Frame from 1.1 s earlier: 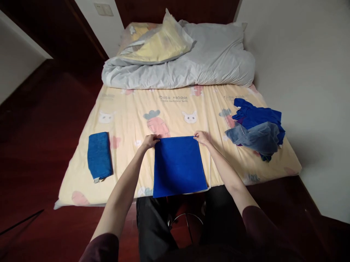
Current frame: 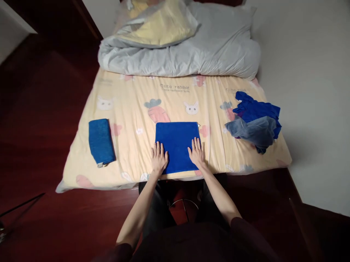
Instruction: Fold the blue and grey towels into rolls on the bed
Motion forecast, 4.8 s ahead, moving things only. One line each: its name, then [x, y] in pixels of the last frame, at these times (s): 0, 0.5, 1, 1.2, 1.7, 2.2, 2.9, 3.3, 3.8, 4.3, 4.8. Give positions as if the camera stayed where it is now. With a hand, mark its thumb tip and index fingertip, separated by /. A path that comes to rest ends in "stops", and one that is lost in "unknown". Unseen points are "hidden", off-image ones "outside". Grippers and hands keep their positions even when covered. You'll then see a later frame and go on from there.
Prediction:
left hand: [167, 153]/[162, 143] [163, 175]/[160, 164] [159, 173]/[157, 170] unknown
right hand: [188, 148]/[192, 140] [193, 169]/[194, 158] [205, 171]/[204, 170] [204, 170]/[202, 168] [202, 166]/[204, 172] [202, 167]/[202, 168] [200, 162]/[201, 159] [200, 159]/[201, 159] [203, 163]/[203, 165] stops

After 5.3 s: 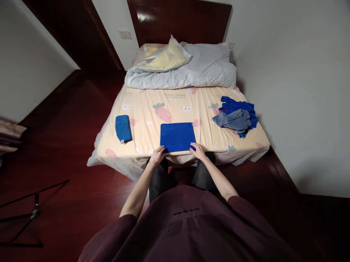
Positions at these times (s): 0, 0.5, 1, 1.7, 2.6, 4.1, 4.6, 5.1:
left hand: [165, 154]/[166, 148] [162, 153]/[166, 147] [161, 148]/[162, 146] [160, 150]/[160, 152] [160, 150]/[160, 153] [165, 155]/[166, 148] [160, 153]/[163, 147] [162, 151]/[164, 148]
right hand: [191, 148]/[189, 145] [194, 149]/[191, 144] [196, 145]/[193, 142] [194, 143]/[196, 147] [195, 146]/[196, 149] [193, 152]/[192, 146] [198, 150]/[193, 144] [195, 149]/[193, 145]

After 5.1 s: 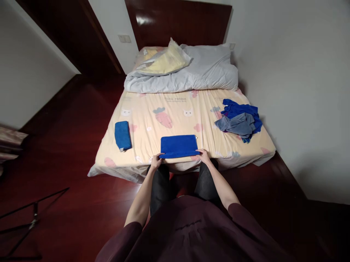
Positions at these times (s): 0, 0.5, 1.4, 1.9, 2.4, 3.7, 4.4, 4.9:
right hand: [198, 155]/[195, 151] [197, 153]/[200, 157] [196, 151]/[196, 155] [196, 151]/[197, 156] [195, 151]/[197, 155] [193, 155]/[194, 150] [197, 155]/[194, 149] [195, 150]/[196, 153]

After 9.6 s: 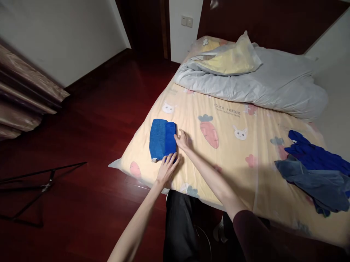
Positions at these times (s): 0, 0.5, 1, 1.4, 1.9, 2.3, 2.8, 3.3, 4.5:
royal blue towel: [171, 138] [170, 140] [177, 156] [177, 156] [171, 146] [166, 145] [176, 139] [172, 144] [171, 141]
left hand: [174, 164]/[180, 156] [157, 164]/[166, 154] [172, 194]/[185, 184] [188, 229]/[194, 222] [163, 152]/[157, 148] [167, 158]/[161, 156] [178, 157]/[175, 148] [179, 157]/[175, 151] [177, 160]/[166, 142]
right hand: [175, 135]/[177, 127] [162, 147]/[166, 136] [247, 175]/[246, 171] [315, 195]/[319, 189] [209, 159]/[204, 157] unknown

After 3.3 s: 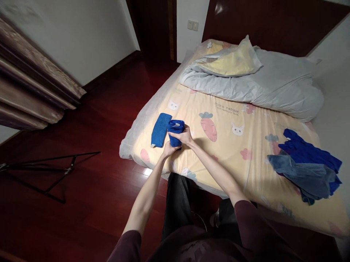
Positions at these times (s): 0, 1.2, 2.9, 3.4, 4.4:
grey towel: [305, 177] [305, 177] [319, 189] outside outside
left hand: [181, 146]/[178, 142] [179, 148]/[170, 133] unknown
right hand: [167, 133]/[172, 127] [171, 130]/[179, 114] [276, 188]/[269, 183] outside/[252, 259] [317, 256]/[300, 243]

